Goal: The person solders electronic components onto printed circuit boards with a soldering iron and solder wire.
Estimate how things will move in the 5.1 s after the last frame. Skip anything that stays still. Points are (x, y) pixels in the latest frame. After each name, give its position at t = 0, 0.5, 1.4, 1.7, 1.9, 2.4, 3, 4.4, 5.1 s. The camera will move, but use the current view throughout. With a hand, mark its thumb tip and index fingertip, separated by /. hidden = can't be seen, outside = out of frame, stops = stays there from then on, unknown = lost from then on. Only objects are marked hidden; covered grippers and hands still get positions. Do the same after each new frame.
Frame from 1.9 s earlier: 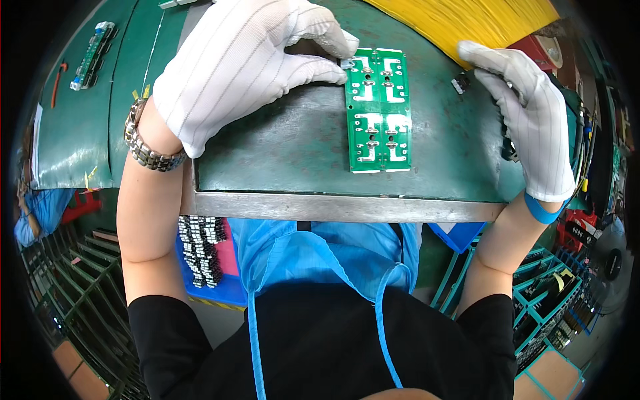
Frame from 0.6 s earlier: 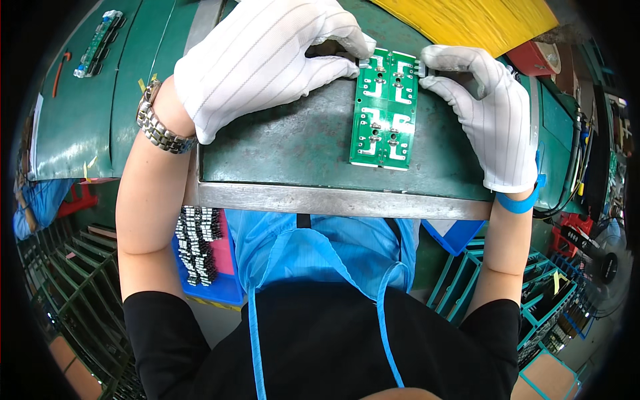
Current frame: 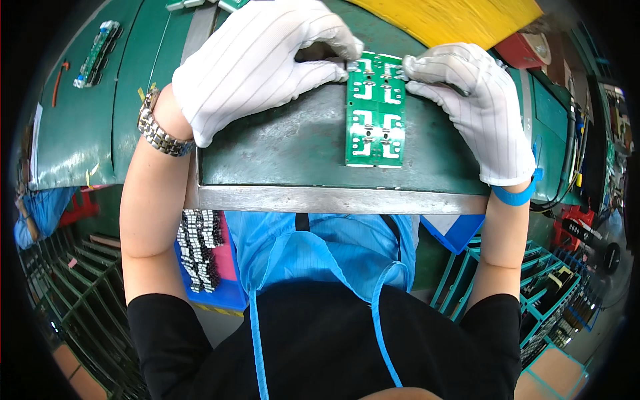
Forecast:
green circuit board: (376, 109) (378, 122) stops
black transistor with metal tab: hidden hidden hidden (451, 71) (348, 58) (326, 103) (343, 93) (353, 92) hidden
black transistor with metal tab: hidden hidden hidden (469, 143) (469, 150) (449, 120) (410, 94) (409, 92) hidden
left hand: (339, 74)/(348, 46) (420, 89)/(456, 67) (463, 81)/(470, 83) (427, 70)/(460, 49) (331, 65)/(349, 19) (326, 123)/(333, 94) (337, 98)/(352, 70) (329, 98)/(349, 80) (447, 142)/(477, 117)
right hand: (421, 86)/(418, 67) (535, 122)/(539, 106) (526, 135)/(542, 121) (484, 161)/(485, 138) (476, 158)/(483, 132) (459, 133)/(461, 108) (426, 107)/(426, 88) (437, 108)/(426, 93) (524, 164)/(534, 154)

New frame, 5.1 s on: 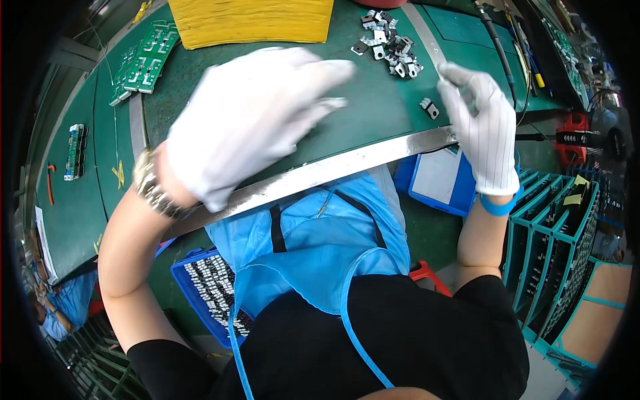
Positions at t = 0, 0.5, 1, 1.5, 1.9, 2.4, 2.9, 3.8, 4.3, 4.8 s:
black transistor with metal tab: (429, 108) (441, 98) (403, 77) (287, 106) (289, 108) (289, 110) hidden hidden (291, 108) (291, 108)
black transistor with metal tab: hidden hidden hidden (246, 147) (246, 147) (250, 127) hidden hidden (237, 130) (242, 129)
left hand: (326, 108)/(343, 71) (369, 52)/(355, 37) (350, 39)/(340, 39) (183, 71)/(185, 69) (252, 171)/(269, 109) (242, 141)/(255, 99) (232, 167)/(234, 130) (229, 171)/(223, 154) (224, 151)/(221, 132) (229, 145)/(232, 127)
right hand: (443, 87)/(448, 70) (440, 107)/(443, 83) (410, 87)/(407, 60) (311, 104)/(296, 89) (312, 113)/(296, 93) (314, 112)/(297, 96) (324, 92)/(300, 84) (337, 86)/(308, 77) (334, 88)/(306, 83) (329, 91)/(305, 83)

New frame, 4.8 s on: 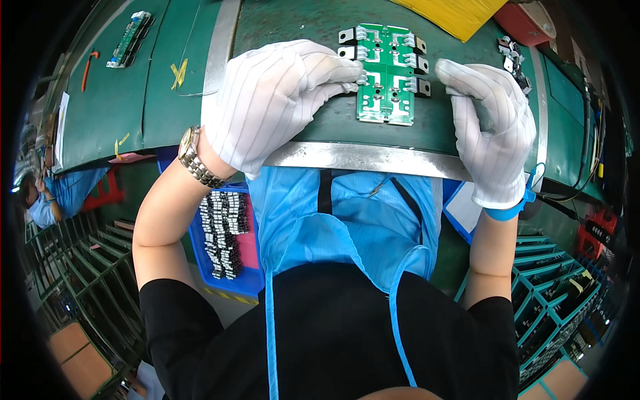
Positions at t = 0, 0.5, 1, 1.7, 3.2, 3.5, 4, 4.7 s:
black transistor with metal tab: hidden hidden hidden (311, 93) (356, 105) (356, 110) (361, 110) (363, 111)
left hand: (336, 89)/(348, 72) (335, 91)/(349, 73) (485, 89)/(487, 61) (295, 76)/(328, 70) (330, 107)/(349, 89) (332, 114)/(355, 93) (340, 113)/(362, 94) (349, 116)/(353, 97)
right hand: (460, 91)/(449, 72) (456, 94)/(443, 76) (513, 111)/(528, 97) (536, 113)/(547, 98) (441, 116)/(439, 93) (443, 117)/(439, 96) (445, 118)/(440, 97) (455, 109)/(452, 87)

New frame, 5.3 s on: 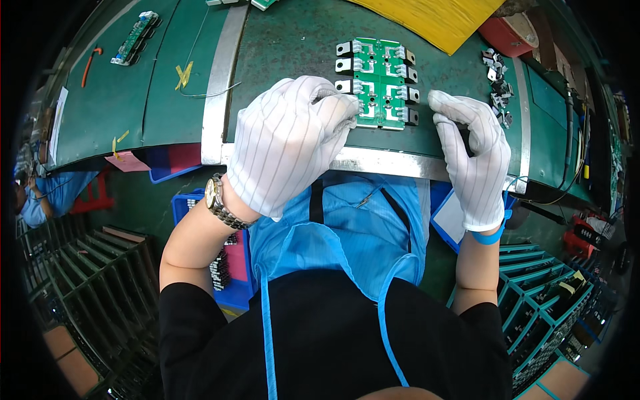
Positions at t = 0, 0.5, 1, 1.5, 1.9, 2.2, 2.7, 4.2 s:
yellow rectangular pad: (435, 15) (435, 15) (435, 15) (435, 15) (435, 15) (435, 15) outside (389, 104)
left hand: (336, 120)/(349, 106) (337, 121)/(347, 106) (334, 122)/(345, 112) (337, 123)/(349, 109) (333, 123)/(355, 107) (321, 127)/(339, 111) (261, 35)/outside (359, 176)/(383, 138)
right hand: (441, 120)/(439, 103) (441, 121)/(438, 104) (440, 121)/(435, 104) (438, 123)/(434, 107) (441, 120)/(440, 101) (451, 34)/(465, 33) (497, 44)/(488, 41) (363, 46)/(404, 37)

